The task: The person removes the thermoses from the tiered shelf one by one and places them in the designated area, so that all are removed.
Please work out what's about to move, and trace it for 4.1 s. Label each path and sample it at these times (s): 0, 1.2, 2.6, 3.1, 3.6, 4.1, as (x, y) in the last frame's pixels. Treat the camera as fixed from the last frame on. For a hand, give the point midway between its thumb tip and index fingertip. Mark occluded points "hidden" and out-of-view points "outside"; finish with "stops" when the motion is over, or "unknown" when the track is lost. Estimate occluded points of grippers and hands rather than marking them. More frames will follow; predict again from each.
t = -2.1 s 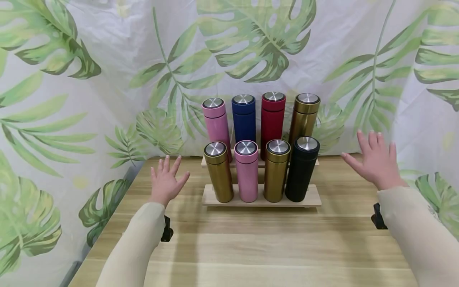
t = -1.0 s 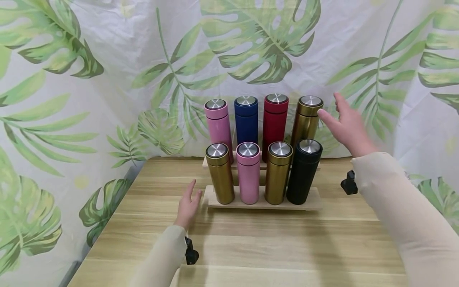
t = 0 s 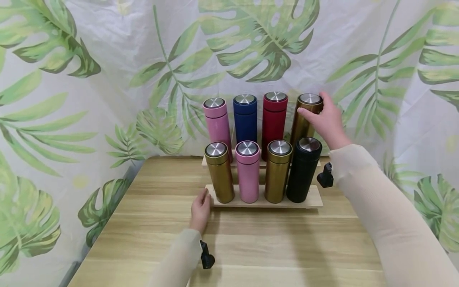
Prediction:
gold thermos: (305, 122) (315, 121) (354, 135) (353, 145) (345, 155) (342, 160)
right hand: (299, 100) (310, 100) (352, 110) (354, 122) (347, 135) (343, 141)

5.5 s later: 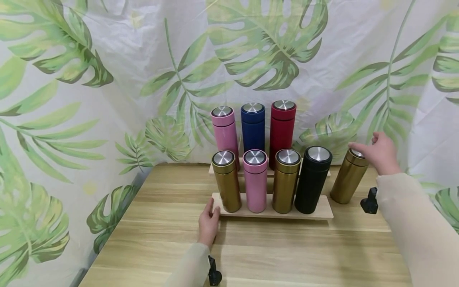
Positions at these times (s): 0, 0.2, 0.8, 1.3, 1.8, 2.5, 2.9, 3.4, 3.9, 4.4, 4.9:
red thermos: (282, 131) (282, 131) (282, 131) (282, 131) (282, 131) (282, 131) (281, 131) (282, 131) (286, 131) (297, 128) (309, 127)
right hand: (352, 136) (352, 123) (327, 106) (309, 99) (288, 98) (272, 108) (272, 107) (275, 107) (280, 105) (291, 100) (305, 96)

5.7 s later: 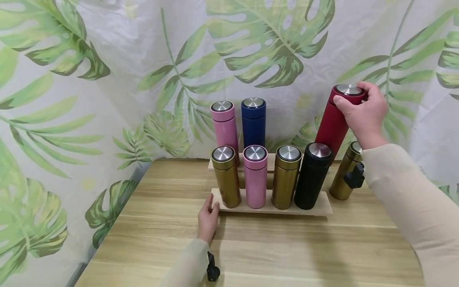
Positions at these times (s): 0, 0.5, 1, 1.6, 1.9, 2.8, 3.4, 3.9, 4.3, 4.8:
red thermos: (334, 125) (347, 129) (365, 134) (382, 148) (392, 155) (397, 173) (390, 177) (388, 179) (381, 180) (378, 180)
right hand: (337, 90) (351, 93) (374, 98) (392, 111) (403, 118) (403, 140) (396, 148) (391, 152) (382, 156) (379, 156)

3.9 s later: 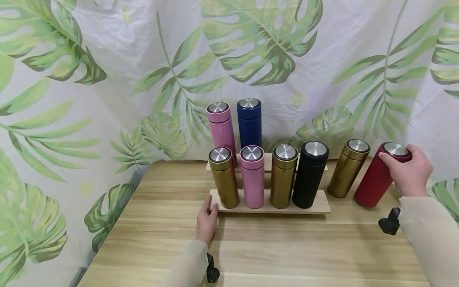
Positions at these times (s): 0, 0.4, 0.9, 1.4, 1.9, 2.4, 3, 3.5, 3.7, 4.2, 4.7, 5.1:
red thermos: (379, 175) (373, 176) (368, 176) (373, 172) stops
right hand: (385, 148) (376, 152) (373, 153) (377, 119) (348, 97) (304, 92) (263, 98) (247, 106) (243, 108) (241, 108) (240, 111) (248, 104)

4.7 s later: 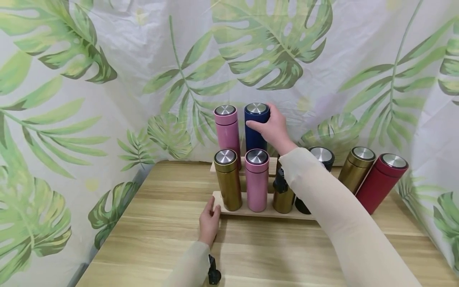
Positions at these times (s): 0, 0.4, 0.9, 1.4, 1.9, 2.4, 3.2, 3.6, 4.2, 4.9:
dark blue thermos: (256, 132) (263, 129) (283, 126) (304, 126) (327, 127) (345, 134) (369, 152) (374, 171) (370, 186) (366, 193)
right hand: (247, 114) (256, 108) (278, 101) (300, 100) (325, 100) (344, 104) (373, 121) (379, 142) (372, 160) (365, 169)

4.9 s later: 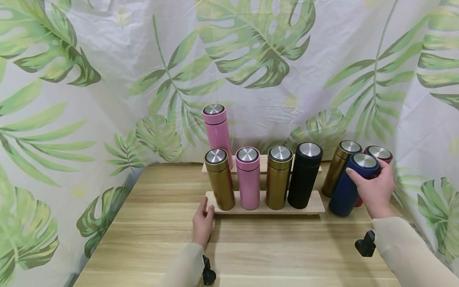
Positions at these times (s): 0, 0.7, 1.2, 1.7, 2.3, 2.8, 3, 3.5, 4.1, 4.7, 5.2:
pink thermos: (218, 132) (218, 132) (218, 132) (218, 132) (218, 132) (218, 132) (218, 132) (218, 132) (220, 133) (238, 129) (264, 123)
right hand: (352, 163) (352, 163) (355, 127) (322, 100) (265, 99) (229, 109) (220, 111) (206, 112) (208, 114) (229, 106) (258, 96)

